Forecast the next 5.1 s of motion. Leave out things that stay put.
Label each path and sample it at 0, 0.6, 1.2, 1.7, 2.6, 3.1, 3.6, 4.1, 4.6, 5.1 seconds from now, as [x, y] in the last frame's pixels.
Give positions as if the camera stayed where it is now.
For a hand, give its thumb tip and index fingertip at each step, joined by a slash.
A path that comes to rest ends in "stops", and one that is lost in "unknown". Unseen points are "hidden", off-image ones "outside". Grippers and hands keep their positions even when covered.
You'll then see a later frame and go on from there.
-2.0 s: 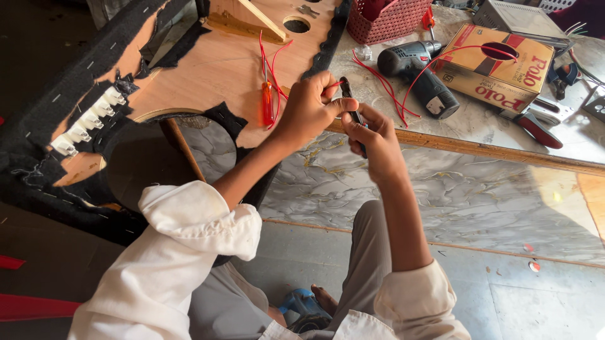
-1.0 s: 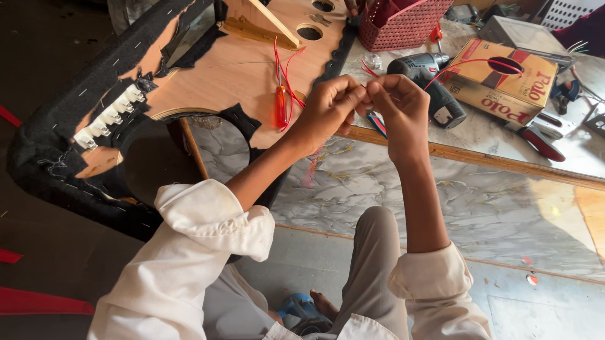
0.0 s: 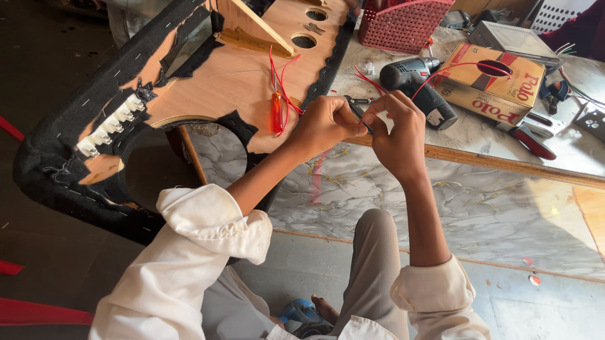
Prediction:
short red wire: [320, 168] [331, 153] [345, 161] [331, 148] [362, 129] [313, 165] [318, 177] [326, 184] [368, 154] [343, 117]
left hand: [366, 131]/[352, 128] [366, 132]/[356, 130] [367, 131]/[361, 133] [363, 124]/[364, 124] [363, 120]/[365, 120] [361, 121]/[357, 113] [359, 133]/[356, 114] [361, 142]/[361, 130] [370, 149]/[367, 149] [347, 105]/[347, 109]
right hand: [373, 117]/[372, 112] [372, 117]/[372, 112] [377, 122]/[380, 118] [370, 123]/[378, 126] [375, 117]/[371, 113] [373, 117]/[366, 119] [369, 124]/[365, 128] [373, 132]/[374, 136] [409, 136]/[397, 130] [348, 156]/[336, 155]

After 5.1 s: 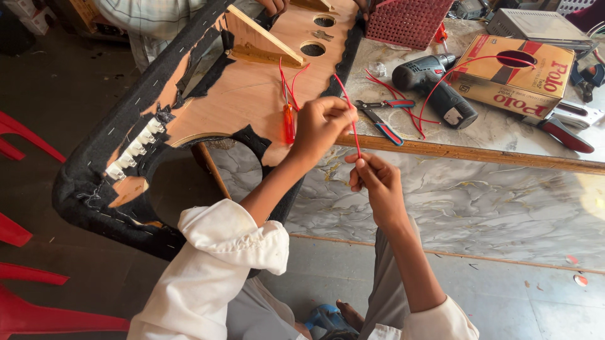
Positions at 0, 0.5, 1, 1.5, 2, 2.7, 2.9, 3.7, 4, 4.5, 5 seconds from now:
wire stripper with red and blue handles: [376, 111] [376, 111] [376, 111] [386, 114] [401, 105] [443, 103] [438, 105] [447, 111] [477, 111] [495, 123] [409, 143]
short red wire: [353, 121] [351, 120] [296, 112] [300, 119] stops
short red wire: [402, 104] [402, 104] [402, 104] [402, 104] [402, 104] [402, 104] [402, 104] [402, 104] [416, 93] [418, 118] [318, 202]
orange-red screwdriver: [287, 116] [283, 94] [259, 84] [260, 81] [261, 80] [261, 80] [261, 81] [268, 102] [270, 111] stops
left hand: [354, 110]/[354, 113] [294, 95]/[279, 96] [274, 99]/[255, 85] [283, 106]/[257, 83] [284, 108]/[259, 83] [284, 111]/[261, 84] [284, 111]/[261, 87] [312, 93]/[305, 88] [342, 107]/[336, 105] [391, 141]/[389, 105] [383, 129]/[386, 122]
right hand: [359, 161]/[347, 160] [358, 147]/[355, 143] [311, 131]/[310, 116] [382, 129]/[387, 117] [384, 123]/[403, 98] [437, 111]/[442, 95] [421, 118]/[431, 102] [431, 116]/[443, 99] [455, 104]/[477, 92] [469, 116]/[491, 103] [392, 149]/[392, 134]

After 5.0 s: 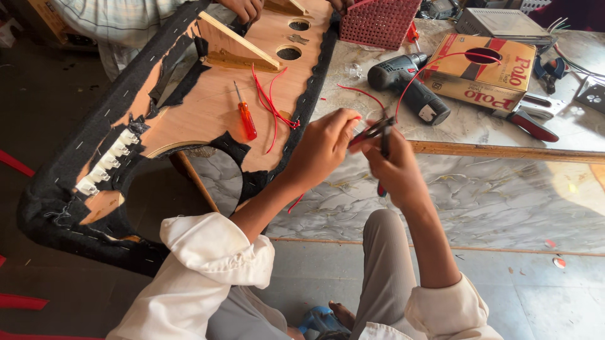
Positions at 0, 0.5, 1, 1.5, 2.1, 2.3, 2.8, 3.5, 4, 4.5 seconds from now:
wire stripper with red and blue handles: [380, 138] [357, 140] [359, 140] [359, 142] [363, 149] [364, 150] [366, 149] [361, 92] [354, 98] [354, 98]
short red wire: [297, 201] [296, 204] [294, 203] [293, 204] [293, 203] [293, 199] [317, 202] [305, 186] [300, 188] [347, 131]
left hand: [355, 125]/[357, 119] [350, 124]/[345, 128] [353, 132]/[344, 134] [350, 135]/[342, 136] [354, 137]/[345, 140] [362, 156]/[348, 146] [367, 152]/[346, 154] [327, 113]/[329, 124] [346, 130]/[342, 132] [351, 133]/[349, 131]
right hand: [366, 144]/[366, 130] [353, 148]/[362, 147] [359, 155]/[365, 149] [354, 150]/[364, 150] [351, 151]/[360, 151] [360, 160]/[360, 153] [348, 166]/[360, 166] [368, 83]/[379, 72] [351, 123]/[350, 123] [352, 125]/[354, 126]

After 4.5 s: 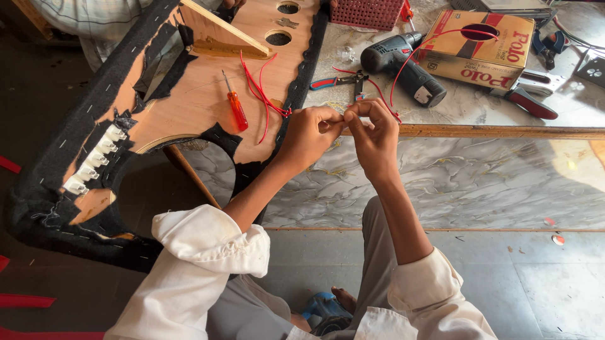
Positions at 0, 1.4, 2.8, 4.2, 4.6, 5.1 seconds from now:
short red wire: [340, 121] [312, 176] [308, 180] [281, 122] [257, 99] [258, 86]
left hand: [345, 122]/[343, 120] [343, 124]/[345, 124] [343, 131]/[344, 133] [259, 71]/[262, 73] [242, 76]/[235, 63] [243, 79]/[237, 55]
right hand: [346, 114]/[348, 115] [354, 115]/[356, 115] [354, 122]/[349, 129] [281, 152]/[281, 146] [269, 137]/[269, 132] [266, 110]/[260, 104]

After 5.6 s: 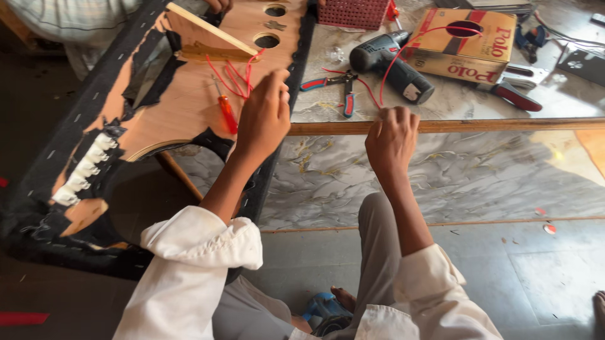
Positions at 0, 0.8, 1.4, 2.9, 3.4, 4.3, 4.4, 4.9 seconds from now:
wire stripper with red and blue handles: [339, 84] [339, 84] [318, 99] [358, 133] [345, 145] [345, 148] [346, 147] [355, 142]
short red wire: [366, 87] [355, 116] [334, 90] [312, 180] [325, 122] [326, 125] [325, 125] [335, 126]
left hand: [283, 93]/[285, 75] [362, 144]/[368, 125] [354, 127]/[357, 112] [333, 115]/[333, 113] [333, 121]/[333, 121] [331, 125]/[331, 125] [333, 125]/[331, 126] [345, 135]/[324, 136]
right hand: [378, 120]/[380, 109] [379, 130]/[378, 124] [342, 123]/[352, 113] [346, 137]/[345, 126] [340, 148]/[343, 139] [338, 149]/[351, 159] [338, 149]/[352, 160] [347, 153]/[346, 152]

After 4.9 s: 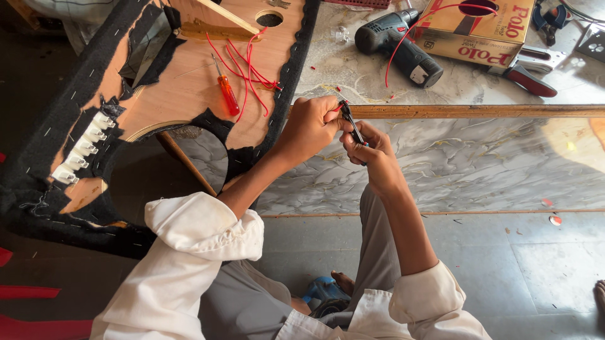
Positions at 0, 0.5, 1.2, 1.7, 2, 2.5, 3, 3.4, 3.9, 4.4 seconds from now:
wire stripper with red and blue handles: [354, 127] [372, 127] [363, 132] [363, 129] [359, 128] [374, 125] [345, 67] [331, 66] stops
short red wire: [335, 110] [340, 107] [342, 111] [340, 113] [338, 106] [325, 96] [285, 169] [330, 90] [286, 175] [315, 155]
left hand: [344, 121]/[323, 121] [354, 118]/[329, 123] [348, 115]/[346, 118] [361, 128]/[331, 124] [352, 111]/[326, 119] [345, 96]/[318, 108] [325, 88]/[326, 99] [333, 95]/[331, 101] [337, 96]/[330, 98] [335, 96]/[330, 93]
right hand: [346, 139]/[345, 139] [365, 130]/[359, 121] [352, 139]/[351, 127] [354, 138]/[362, 147] [351, 137]/[354, 142] [374, 124]/[363, 120] [336, 75]/[349, 48] [334, 83]/[335, 84] stops

